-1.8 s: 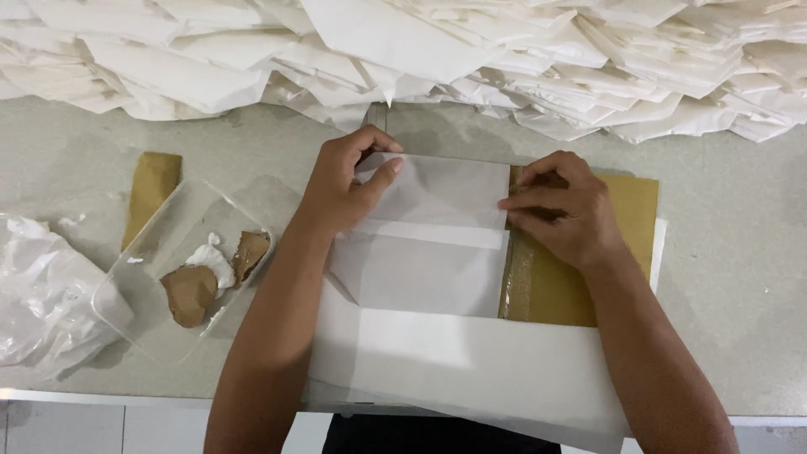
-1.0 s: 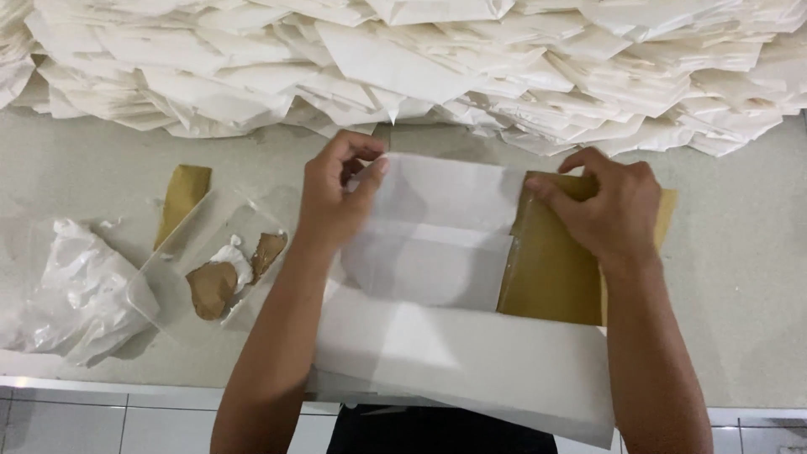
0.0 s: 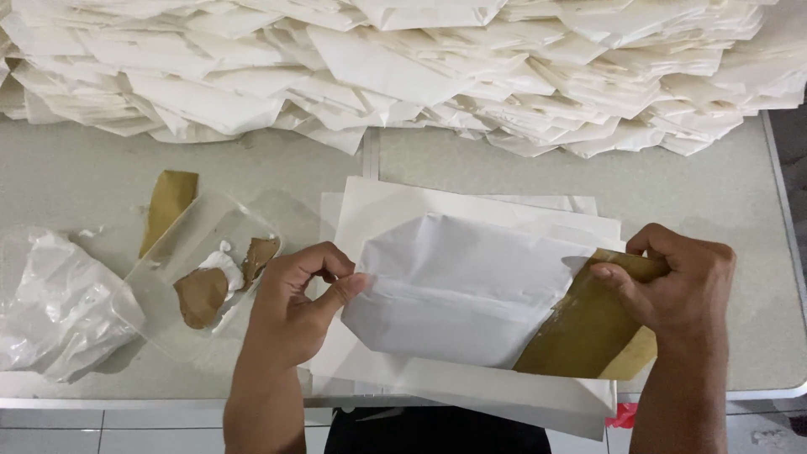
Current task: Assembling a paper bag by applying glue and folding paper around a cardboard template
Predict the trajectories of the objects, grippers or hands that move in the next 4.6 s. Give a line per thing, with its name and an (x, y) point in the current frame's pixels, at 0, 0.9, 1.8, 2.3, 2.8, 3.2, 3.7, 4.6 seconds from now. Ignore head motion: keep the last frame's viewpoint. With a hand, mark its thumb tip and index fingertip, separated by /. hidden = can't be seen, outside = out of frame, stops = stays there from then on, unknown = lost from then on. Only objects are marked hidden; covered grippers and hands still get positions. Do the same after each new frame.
folded white paper bag: (456, 290) (483, 239) (464, 214) (459, 235) (450, 244) (442, 253) (449, 264) (442, 277)
brown cardboard template: (574, 315) (453, 269) stops
left hand: (365, 276)/(343, 295) (416, 166)/(409, 200) (374, 168)/(372, 179) (405, 172)/(402, 184) (404, 177)/(399, 175) (408, 188)/(399, 173) (407, 182)/(401, 173) (418, 202)/(420, 185)
right hand: (594, 267)/(633, 260) (531, 199)/(535, 199) (526, 176)/(522, 192) (527, 174)/(515, 189) (513, 202)/(505, 204) (496, 206)/(506, 216) (508, 210)/(532, 246) (461, 194)/(462, 191)

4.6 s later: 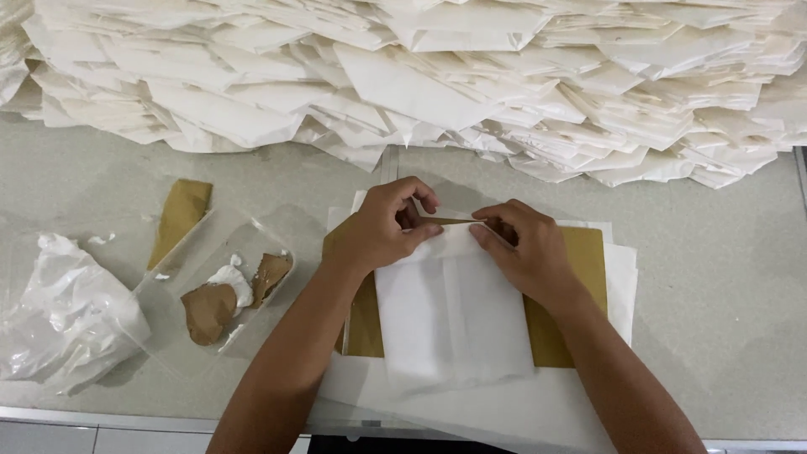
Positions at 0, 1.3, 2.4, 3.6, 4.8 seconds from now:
folded white paper bag: (453, 306) (479, 265) (449, 282) hidden outside
left hand: (431, 228)/(434, 210) (412, 210)/(408, 206) (419, 200)/(404, 225) unknown
right hand: (476, 221)/(477, 218) (501, 213)/(498, 236) (522, 206)/(525, 253) outside (563, 63)/(564, 4)

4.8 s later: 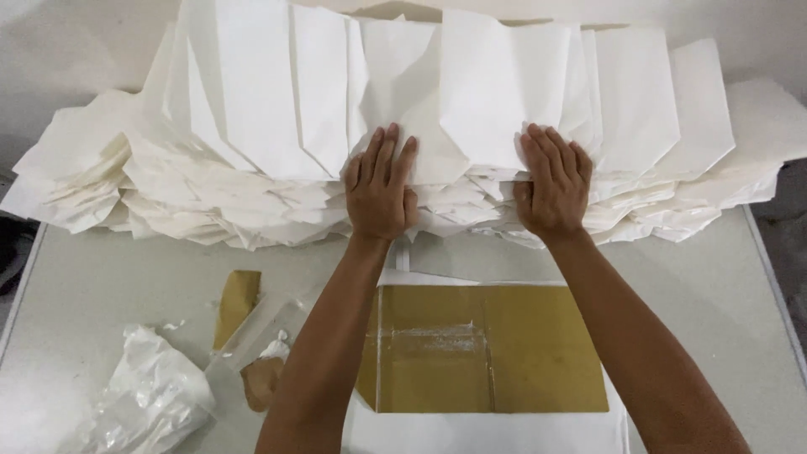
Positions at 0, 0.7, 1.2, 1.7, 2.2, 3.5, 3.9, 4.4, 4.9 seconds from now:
folded white paper bag: (504, 91) (536, 101) (536, 101) hidden hidden hidden hidden hidden hidden
brown cardboard template: (479, 349) (479, 349) (479, 349) (479, 349) (475, 341) (480, 344) (516, 304) (500, 326) (497, 335)
left hand: (403, 180)/(418, 137) (447, 193)/(418, 139) (445, 186)/(400, 156) (443, 201)/(401, 142) (400, 313)/(369, 299) (422, 310)/(420, 299) (418, 305)/(414, 321) (443, 331)/(445, 346) (405, 316)/(409, 303)
right hand: (526, 174)/(520, 138) (526, 173)/(547, 138) (529, 159)/(554, 134) (540, 325)/(600, 276) (535, 343)/(593, 302) (613, 324)/(614, 286) (781, 403)/(642, 311) (566, 278)/(552, 270) (536, 303)/(538, 287)

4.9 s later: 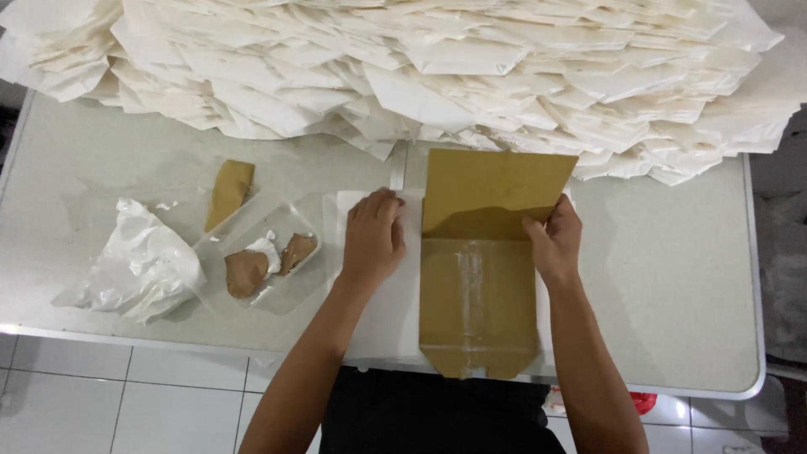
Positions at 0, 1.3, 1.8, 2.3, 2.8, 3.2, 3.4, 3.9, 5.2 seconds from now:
brown cardboard template: (482, 252) (469, 221) (467, 212) (467, 212) (461, 207) (454, 205) (454, 203) (457, 213) (451, 207)
white paper sheet: (454, 284) (454, 284) (454, 284) (454, 284) (454, 284) (454, 284) (454, 284) (454, 284) (486, 249)
left hand: (395, 221)/(401, 209) (426, 191)/(427, 181) (429, 191)/(418, 189) (424, 193)/(412, 162) (418, 171)/(406, 165) (417, 179)/(398, 167) (435, 179)/(408, 173) (421, 178)/(394, 198) (417, 168)/(401, 187)
right hand: (524, 221)/(529, 205) (507, 188)/(512, 167) (496, 183)/(504, 172) (500, 183)/(509, 174) (510, 179)/(525, 170) (507, 176)/(515, 169) (503, 177)/(513, 169) (514, 204)/(515, 192) (552, 199)/(553, 204)

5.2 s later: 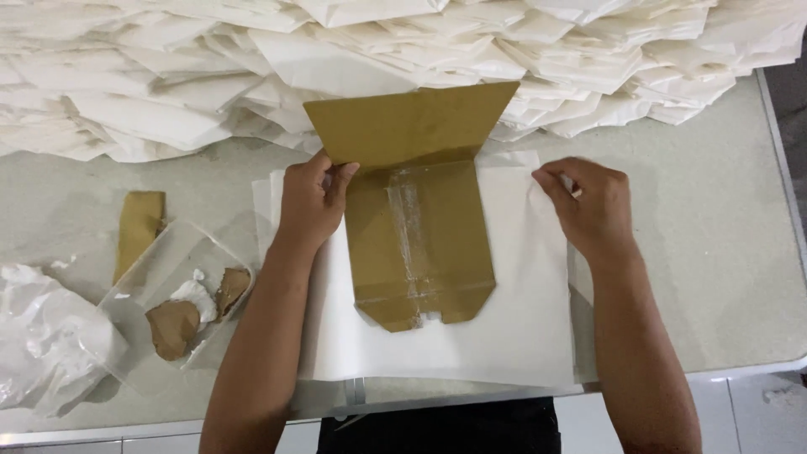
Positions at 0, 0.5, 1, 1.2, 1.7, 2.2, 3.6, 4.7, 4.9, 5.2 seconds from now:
left hand: (358, 159)/(344, 186) (358, 164)/(345, 184) (351, 167)/(351, 173) (368, 162)/(352, 179) (363, 163)/(351, 178) (362, 171)/(350, 171) (382, 176)/(370, 144) (386, 168)/(350, 186) (388, 163)/(349, 186) (389, 171)/(360, 191)
right hand: (537, 167)/(539, 173) (550, 172)/(547, 163) (541, 161)/(549, 144) (515, 174)/(520, 163) (521, 176)/(529, 155) (514, 186)/(525, 161) (522, 201)/(526, 190) (516, 174)/(514, 153) stops

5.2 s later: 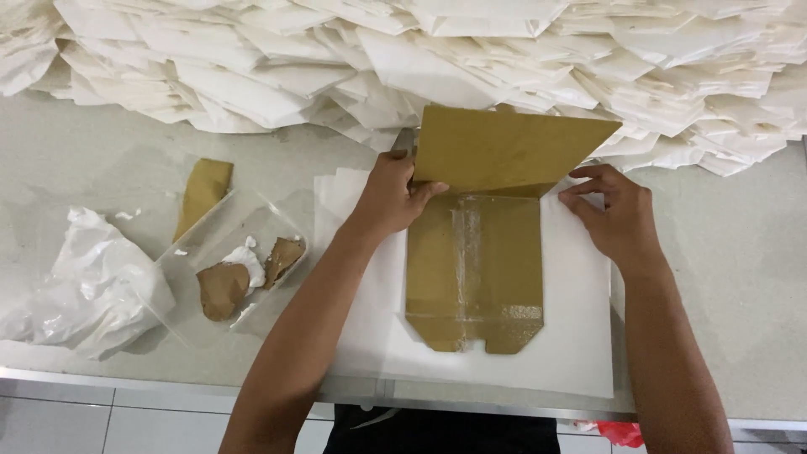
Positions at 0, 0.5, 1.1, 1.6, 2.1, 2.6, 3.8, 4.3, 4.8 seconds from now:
left hand: (450, 177)/(419, 191) (447, 174)/(408, 189) (456, 167)/(412, 187) (442, 171)/(404, 182) (446, 167)/(421, 185) (451, 168)/(423, 184) (444, 171)/(415, 189) stops
right hand: (565, 196)/(572, 179) (562, 215)/(574, 180) (563, 214)/(579, 179) (594, 200)/(612, 175) (595, 192)/(614, 179) (598, 191)/(616, 182) (611, 201)/(555, 207) (526, 225)/(529, 214) (520, 222)/(516, 210)

